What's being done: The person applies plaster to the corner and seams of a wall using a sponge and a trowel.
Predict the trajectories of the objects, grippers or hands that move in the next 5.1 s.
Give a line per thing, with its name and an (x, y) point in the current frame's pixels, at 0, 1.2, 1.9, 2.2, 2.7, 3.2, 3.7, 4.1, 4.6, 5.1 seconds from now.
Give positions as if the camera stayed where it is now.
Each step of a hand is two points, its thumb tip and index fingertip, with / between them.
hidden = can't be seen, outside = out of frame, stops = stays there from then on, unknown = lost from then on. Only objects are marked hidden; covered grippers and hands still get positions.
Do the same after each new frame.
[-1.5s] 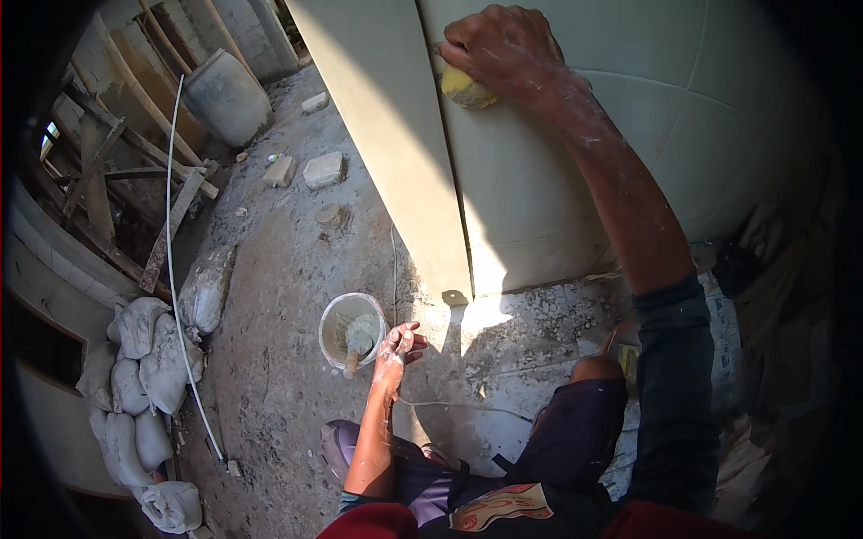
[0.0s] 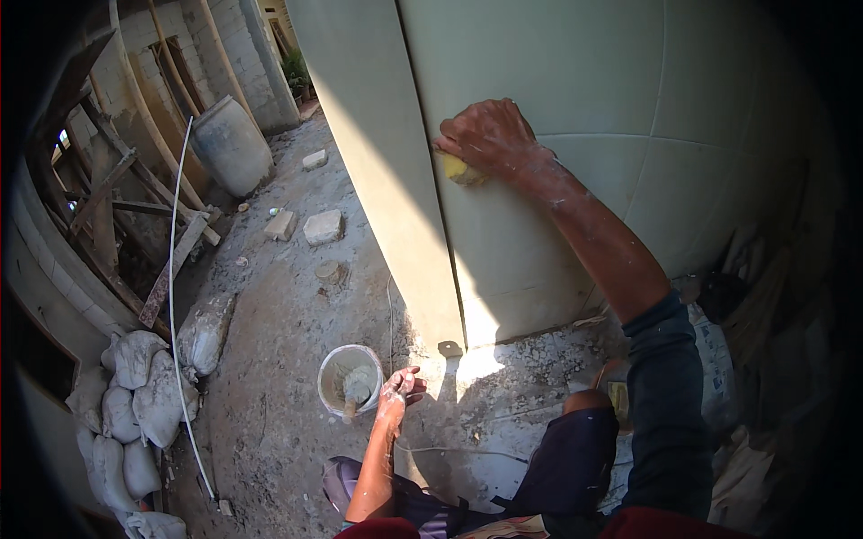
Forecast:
yellow sponge: (460, 167) (461, 178) (455, 182) (454, 168) (453, 183) (444, 176) (458, 98) (452, 27) outside outside
right hand: (448, 139)/(462, 140) (447, 140)/(468, 147) (446, 144)/(463, 149) (450, 132)/(460, 133) (447, 142)/(463, 150) (441, 134)/(457, 145) (447, 58)/(476, 74) outside/(470, 5) outside outside

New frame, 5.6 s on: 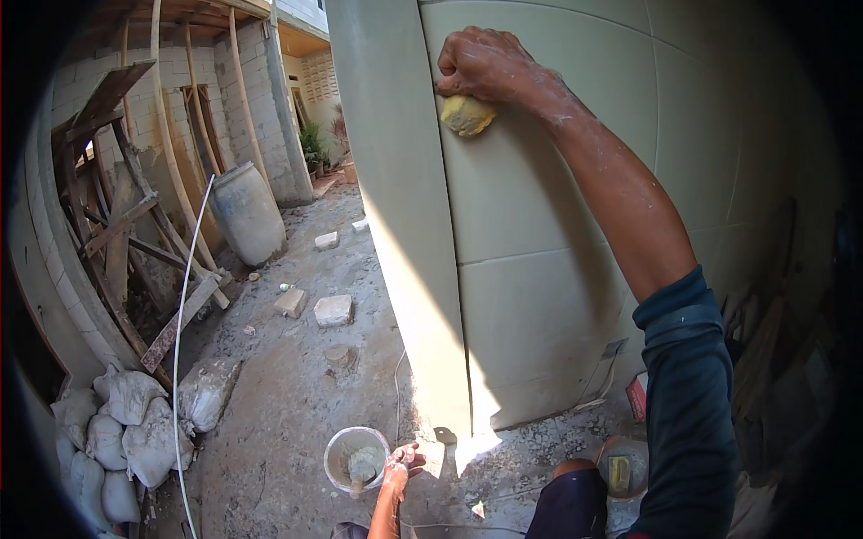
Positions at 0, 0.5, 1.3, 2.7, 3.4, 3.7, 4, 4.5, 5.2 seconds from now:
yellow sponge: (467, 115) (464, 88) (461, 65) (410, 470) (410, 505) (417, 510) (408, 516) (400, 514) (409, 507)
small flat scraper: (429, 458) (431, 457) (433, 458) (633, 433) stops
left hand: (410, 446)/(415, 443) (413, 444)/(418, 441) (412, 444)/(418, 441) (387, 473)/(394, 465) (393, 504)/(391, 486) (406, 511)/(399, 491) (408, 502)/(380, 478) (398, 502)/(372, 476) (412, 489)/(398, 470)
right hand: (443, 72)/(469, 68) (446, 54)/(479, 52) (451, 35)/(475, 36) (509, 419)/(525, 380) (472, 458)/(474, 454) (479, 454)/(484, 450) (469, 457)/(470, 452) (458, 455)/(475, 444) (447, 447)/(454, 446)

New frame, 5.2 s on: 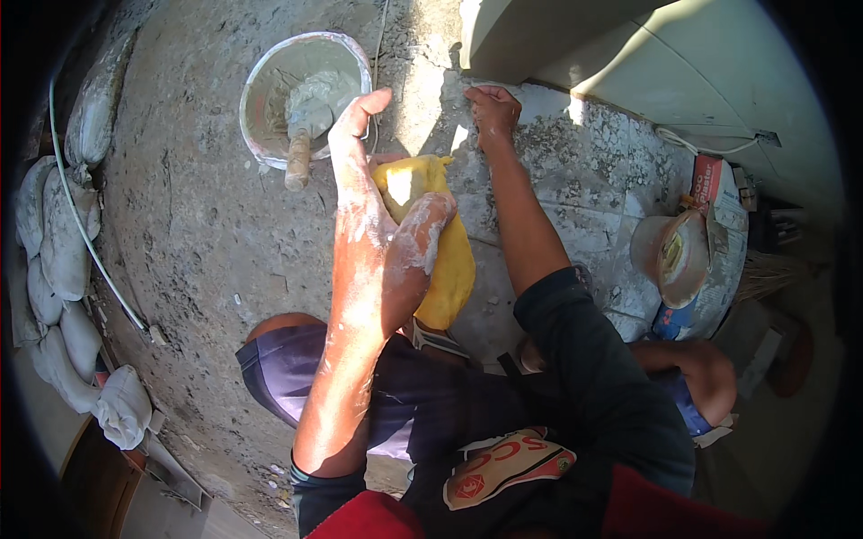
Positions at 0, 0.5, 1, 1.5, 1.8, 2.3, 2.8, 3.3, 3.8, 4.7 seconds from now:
yellow sponge: (434, 243) (389, 244) (358, 260) (422, 252) (425, 252) (416, 245) (364, 348) (346, 340) (354, 330) (327, 197)
trowel with wooden handle: (302, 131) (302, 131) (302, 131) (302, 131) (302, 131) (302, 131) (318, 132) (368, 115) (322, 109) (304, 79)
left hand: (447, 190)/(412, 127) (427, 142)/(357, 121) (396, 176)/(369, 140) (470, 209)/(462, 173) (472, 202)/(466, 177) (454, 188)/(438, 139) (400, 411)/(415, 249) (410, 380)/(430, 211) (379, 321)/(362, 122) (303, 139)/(270, 103)
right hand: (464, 84)/(476, 84) (535, 141)/(515, 85) (421, 145)/(484, 61) (477, 189)/(414, 92) (479, 182)/(395, 113) (462, 137)/(420, 101) (300, 133)/(304, 113) (341, 99)/(359, 96) (363, 158)/(357, 127) (368, 132)/(373, 115)

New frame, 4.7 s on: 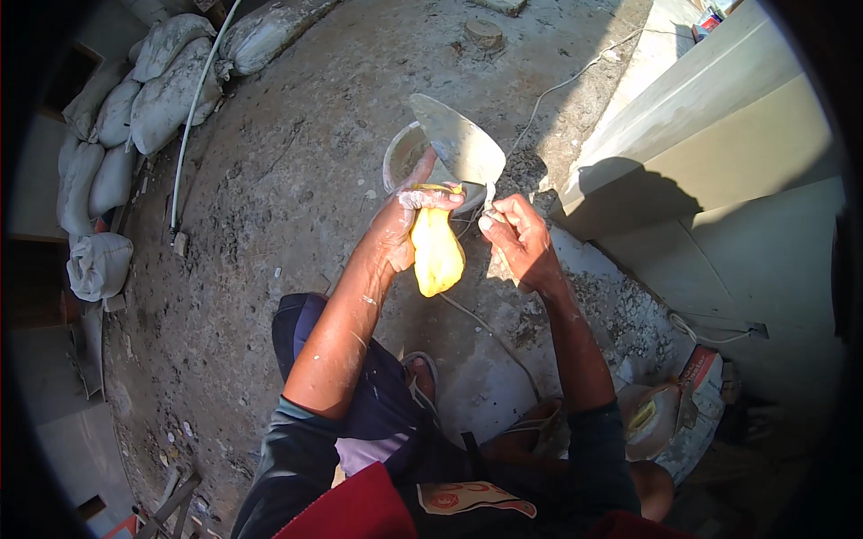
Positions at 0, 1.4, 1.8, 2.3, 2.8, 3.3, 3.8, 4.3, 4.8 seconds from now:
yellow sponge: (436, 243) (385, 343) (397, 347) (412, 349) (410, 347) (425, 345) (411, 347) (412, 348) (419, 345)
trowel with wooden handle: (469, 159) (583, 248) (596, 256) (588, 240) (591, 243) (585, 241) (595, 262) (608, 261) (608, 259)
left hand: (456, 196)/(432, 156) (382, 232)/(389, 189) (393, 236)/(402, 191) (411, 241)/(417, 194) (416, 240)/(415, 195) (436, 239)/(436, 199) (423, 249)/(417, 195) (433, 251)/(420, 196) (435, 244)/(434, 198)
right hand: (486, 219)/(492, 210) (587, 279)/(596, 270) (599, 287)/(607, 280) (590, 274)/(598, 265) (596, 277)/(604, 267) (588, 271)/(597, 263) (597, 299)/(606, 289) (607, 292)/(615, 282) (608, 293)/(614, 282)

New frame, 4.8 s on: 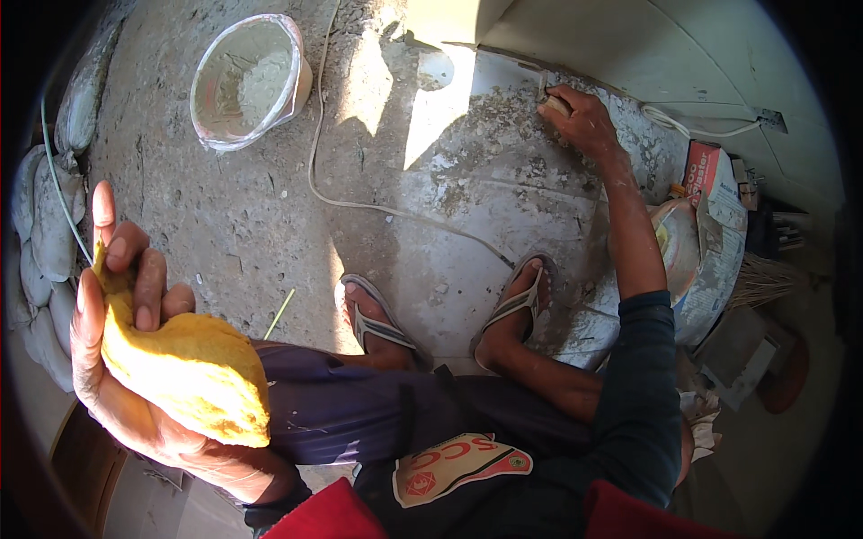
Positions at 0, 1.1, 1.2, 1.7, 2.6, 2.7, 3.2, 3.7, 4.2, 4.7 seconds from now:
yellow sponge: (185, 367) (194, 363) (191, 372) (193, 365) (193, 363) (197, 359) (196, 363) (204, 360) (210, 357) (212, 350)
trowel with wooden handle: (515, 59) (480, 52) (484, 51) (478, 75) (467, 64) (470, 69) (476, 68) (479, 76) (486, 80) (473, 69)
left hand: (83, 280)/(117, 184) (88, 277)/(123, 180) (86, 280)/(120, 187) (88, 275)/(122, 182) (89, 270)/(126, 175) (92, 266)/(129, 175) (91, 266)/(128, 173) (96, 271)/(134, 174) (101, 268)/(136, 172) (107, 257)/(141, 166)
right hand: (544, 103)/(548, 88) (512, 96)/(516, 82) (515, 96)/(520, 84) (511, 115)/(518, 99) (497, 109)/(505, 101) (499, 113)/(506, 103) (507, 112)/(513, 100) (510, 112)/(519, 104) (519, 116)/(526, 103) (505, 104)/(514, 93)

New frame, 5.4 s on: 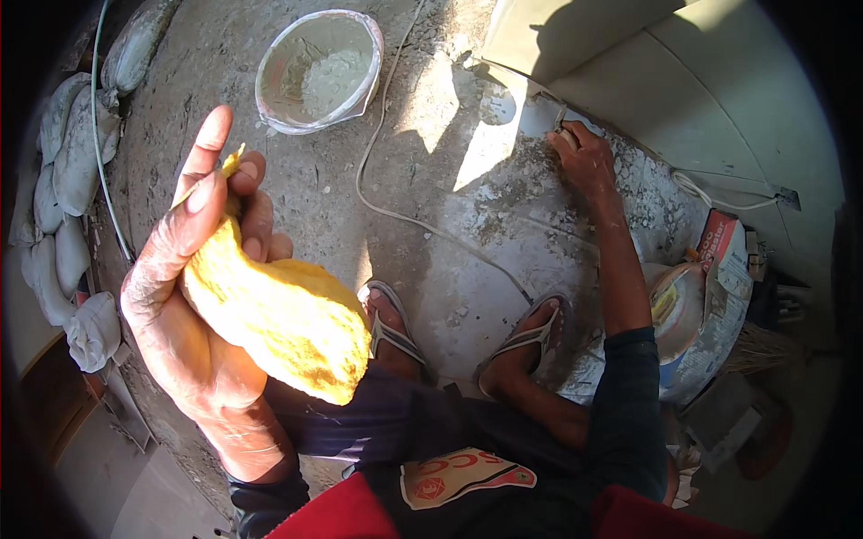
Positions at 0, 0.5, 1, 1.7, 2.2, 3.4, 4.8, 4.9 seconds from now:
yellow sponge: (276, 313) (273, 306) (268, 306) (278, 277) (293, 255) (322, 254) (330, 268) (328, 271)
trowel with wooden handle: (531, 84) (525, 75) (534, 91) (536, 80) (584, 63) (620, 70) (308, 87) (303, 84)
left hand: (197, 185)/(238, 114) (193, 183)/(231, 116) (187, 194)/(232, 118) (209, 156)/(235, 111) (246, 141)/(260, 100) (285, 132)/(290, 88) (401, 245)/(419, 184) (399, 247)/(417, 189)
right hand: (554, 131)/(562, 124) (549, 127)/(558, 117) (559, 130)/(568, 125) (564, 129)/(573, 120) (624, 114)/(632, 105) (641, 137)/(646, 129) (339, 80)/(344, 82) (344, 80)/(349, 79)

